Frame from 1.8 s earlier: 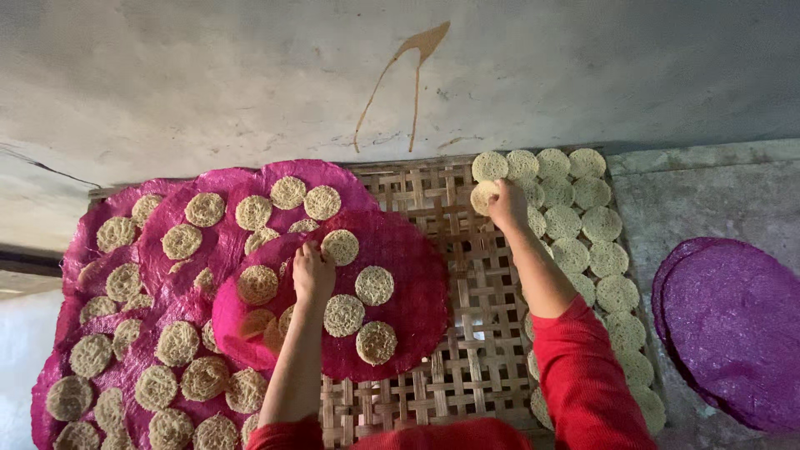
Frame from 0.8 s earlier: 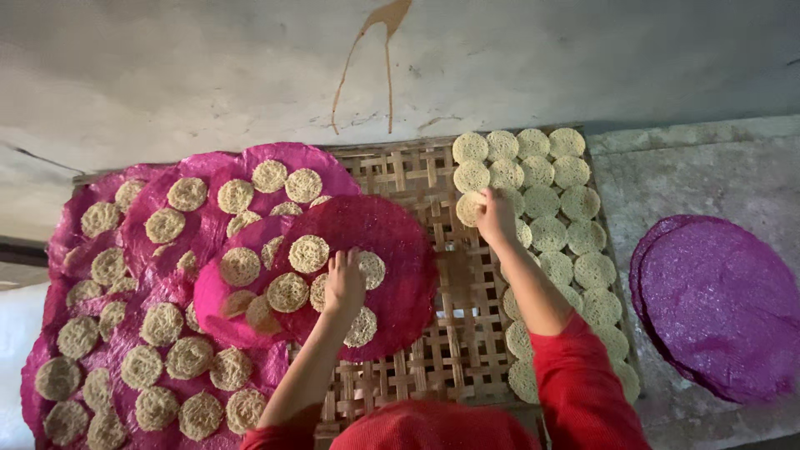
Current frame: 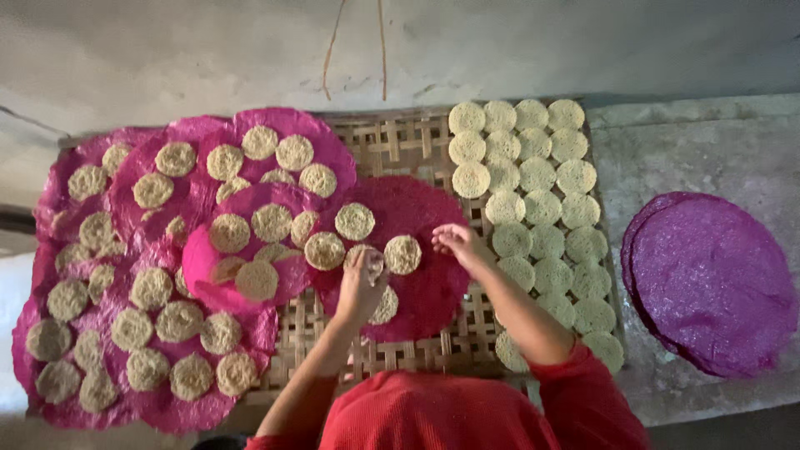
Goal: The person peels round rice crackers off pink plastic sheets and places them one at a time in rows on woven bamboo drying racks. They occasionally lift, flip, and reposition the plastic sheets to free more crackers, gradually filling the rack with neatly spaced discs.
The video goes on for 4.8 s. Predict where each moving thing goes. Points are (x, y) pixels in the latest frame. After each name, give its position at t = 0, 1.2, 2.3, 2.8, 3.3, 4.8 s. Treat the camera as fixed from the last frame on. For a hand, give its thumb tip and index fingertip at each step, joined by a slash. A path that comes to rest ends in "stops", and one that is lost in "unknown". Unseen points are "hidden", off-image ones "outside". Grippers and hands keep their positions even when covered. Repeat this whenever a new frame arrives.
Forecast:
round pink plastic sheet: (390, 256) (376, 252) (381, 261) (388, 264) (358, 253) (378, 292)
round rice cracker: (401, 254) (468, 214) (476, 218) stops
round rice cracker: (324, 250) (311, 256) (468, 251) (479, 252) stops
round rice cracker: (355, 221) (355, 221) (355, 221) (364, 224) (466, 263) (480, 288)
round rice cracker: (360, 259) (360, 259) (360, 259) (360, 259) (360, 259) (478, 340)
left hand: (386, 269)/(376, 254) (299, 263)/(290, 249) (313, 261)/(304, 238) (338, 239)/(344, 233) (289, 240)/(270, 231) (328, 307)/(313, 269)
right hand: (434, 238)/(431, 237) (474, 215)/(482, 202) (475, 252)/(481, 246) (424, 251)/(434, 230) (463, 269)/(464, 266) (481, 330)/(483, 319)

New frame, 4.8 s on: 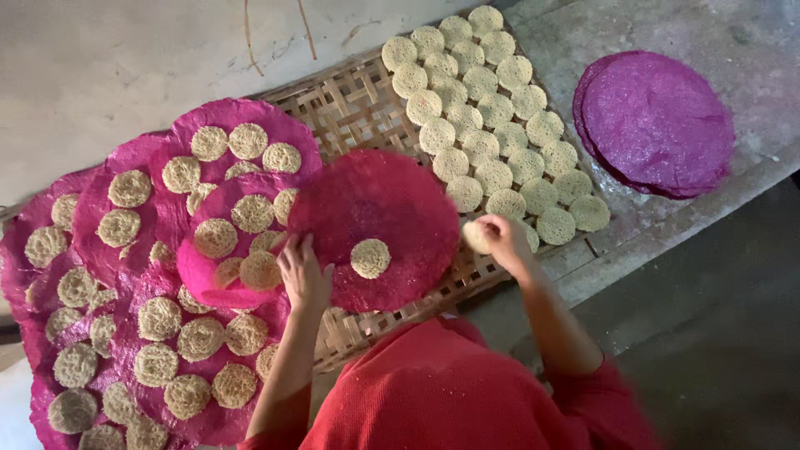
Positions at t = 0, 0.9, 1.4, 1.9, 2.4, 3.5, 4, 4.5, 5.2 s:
round pink plastic sheet: (374, 230) (382, 229) (357, 244) (376, 232) (618, 109) (628, 122) stops
round pink plastic sheet: (238, 241) (238, 241) (238, 241) (238, 241) (238, 241) (260, 215) (230, 171) (309, 221) (309, 221)
round rice cracker: (478, 235) (477, 217) stops
round rice cracker: (370, 259) (442, 262) (477, 263) (486, 253) (489, 242) stops
round rice cracker: hidden hidden hidden hidden hidden hidden hidden (345, 195) (370, 180)
left hand: (333, 266)/(304, 236) (368, 268)/(376, 253) (309, 270)/(311, 256) (366, 253)/(359, 241) (458, 211)/(461, 199) (212, 271)/(179, 240) (175, 246)/(118, 211) (295, 247)/(288, 229) (310, 172)/(292, 162)
right hand: (477, 231)/(475, 222) (394, 262)/(389, 246) (486, 263)/(489, 251) (474, 254)/(493, 219) (649, 125)/(657, 116) (325, 212)/(316, 212) (346, 137)/(340, 135) (347, 209)/(350, 200) (377, 170)/(381, 166)

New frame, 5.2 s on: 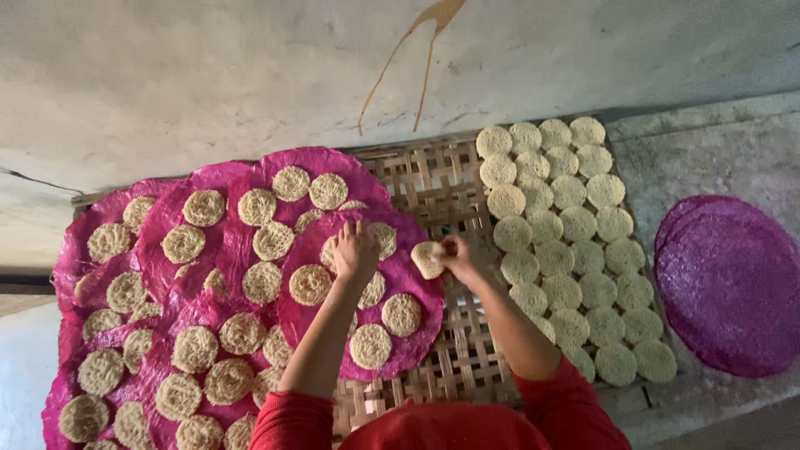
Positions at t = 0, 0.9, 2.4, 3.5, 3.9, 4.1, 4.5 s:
round pink plastic sheet: (362, 294) (362, 294) (362, 294) (397, 278) (368, 276) stops
round rice cracker: (429, 259) (459, 147) (464, 143) stops
round rice cracker: (379, 240) (380, 240) (471, 172) stops
round rice cracker: (334, 254) (334, 254) (352, 238) (475, 202) stops
round rice cracker: (310, 285) (310, 285) (310, 285) (428, 252) (457, 243) (469, 235) (480, 233)
left hand: (374, 237)/(359, 222) (377, 230)/(370, 220) (365, 243)/(353, 235) (350, 276)/(358, 274) (297, 283)/(291, 274) (328, 279)/(317, 258) (367, 272)/(352, 262)
right hand: (438, 251)/(442, 246) (466, 139)/(473, 119) (390, 229)/(391, 229) (365, 272)/(370, 264) (456, 238)/(457, 232) (477, 232)/(476, 212) (430, 260)/(430, 246)

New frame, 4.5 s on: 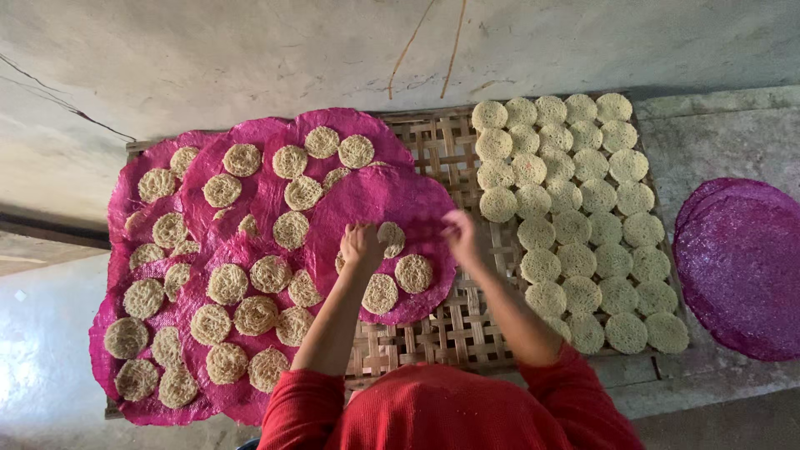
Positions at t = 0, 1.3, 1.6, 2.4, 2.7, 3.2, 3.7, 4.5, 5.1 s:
round pink plastic sheet: (381, 245) (381, 245) (381, 245) (381, 245) (381, 245) (397, 263) (411, 297) (396, 295) (613, 240)
round rice cracker: (389, 239) (502, 239) stops
round rice cracker: (414, 273) (445, 292) (495, 278) (508, 271) stops
round rice cracker: (379, 294) (379, 294) (385, 304) (425, 336) (504, 313) (514, 306) stops
round rice cracker: (342, 262) (342, 262) (342, 262) (342, 262) (364, 280) (367, 293) (481, 361) (520, 346) (520, 346)
left hand: (387, 235)/(373, 225) (442, 293)/(440, 287) (388, 306)/(386, 276) (408, 331)/(401, 313) (369, 284)/(352, 253) (382, 290)/(374, 292) (376, 330)/(366, 300) (382, 323)/(374, 296) (415, 309)/(403, 287)
right hand: (448, 226)/(449, 212) (443, 280)/(449, 271) (499, 282)/(502, 265) (436, 319)/(429, 320) (505, 310)/(515, 292) (450, 310)/(451, 305) (487, 355)/(487, 341) (467, 297)/(476, 284) (723, 259)/(718, 258)

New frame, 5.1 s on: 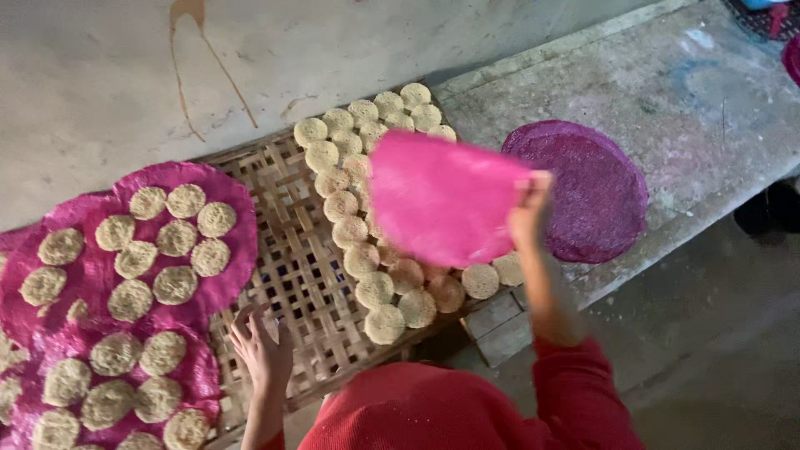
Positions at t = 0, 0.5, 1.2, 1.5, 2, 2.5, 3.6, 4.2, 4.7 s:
round pink plastic sheet: (448, 200) (575, 185) (517, 190) stops
round rice cracker: (210, 256) (210, 256) (206, 248) (213, 249) (244, 217) (284, 147) (294, 143) stops
round rice cracker: (185, 200) (185, 200) (185, 200) (185, 200) (185, 200) (197, 197) (304, 170) stops
round rice cracker: (216, 219) (216, 219) (216, 219) (216, 219) (216, 219) (216, 219) (228, 217) (280, 216) (308, 192)
left hand: (283, 325)/(262, 307) (298, 316)/(278, 301) (172, 295)/(153, 279) (178, 273)/(166, 255) (186, 201)/(173, 183) (190, 201)/(181, 187) (230, 219)/(217, 206) (233, 217)/(240, 216) (159, 198)/(136, 195)
right hand: (523, 185)/(521, 186) (619, 215)/(657, 210) (224, 265)/(221, 251) (218, 261)/(211, 253) (250, 194)/(253, 203) (282, 139)/(282, 123) (307, 166)/(310, 154) (281, 213)/(283, 206) (312, 190)/(315, 168)

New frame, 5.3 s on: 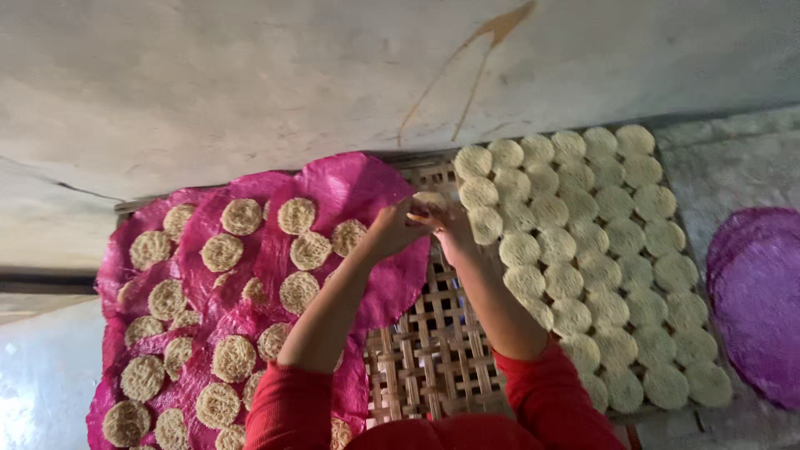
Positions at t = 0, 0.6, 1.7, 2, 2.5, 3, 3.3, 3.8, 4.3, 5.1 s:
round rice cracker: (429, 206) (482, 258) (488, 261) stops
round rice cracker: (350, 238) (356, 242) (488, 293) stops
round rice cracker: (343, 287) (343, 287) (343, 287) (350, 290) (453, 339) (499, 325) stops
round rice cracker: (299, 292) (299, 292) (299, 292) (299, 292) (299, 292) (307, 292) (308, 289) (392, 342) (501, 360) (511, 364)
left hand: (418, 217)/(415, 209) (354, 228)/(342, 221) (345, 280)/(337, 264) (348, 283)/(346, 275) (428, 332)/(428, 320) (312, 278)/(292, 261) (310, 283)/(297, 268) (388, 346)/(384, 345) (312, 250)/(284, 232) (316, 248)/(309, 240)
right hand: (434, 207)/(434, 199) (489, 255)/(496, 238) (496, 254)/(504, 244) (494, 251)/(502, 246) (454, 331)/(451, 337) (508, 320)/(515, 300) (503, 285)/(507, 273) (402, 333)/(394, 333) (511, 362)/(517, 342) (452, 340)/(455, 326)

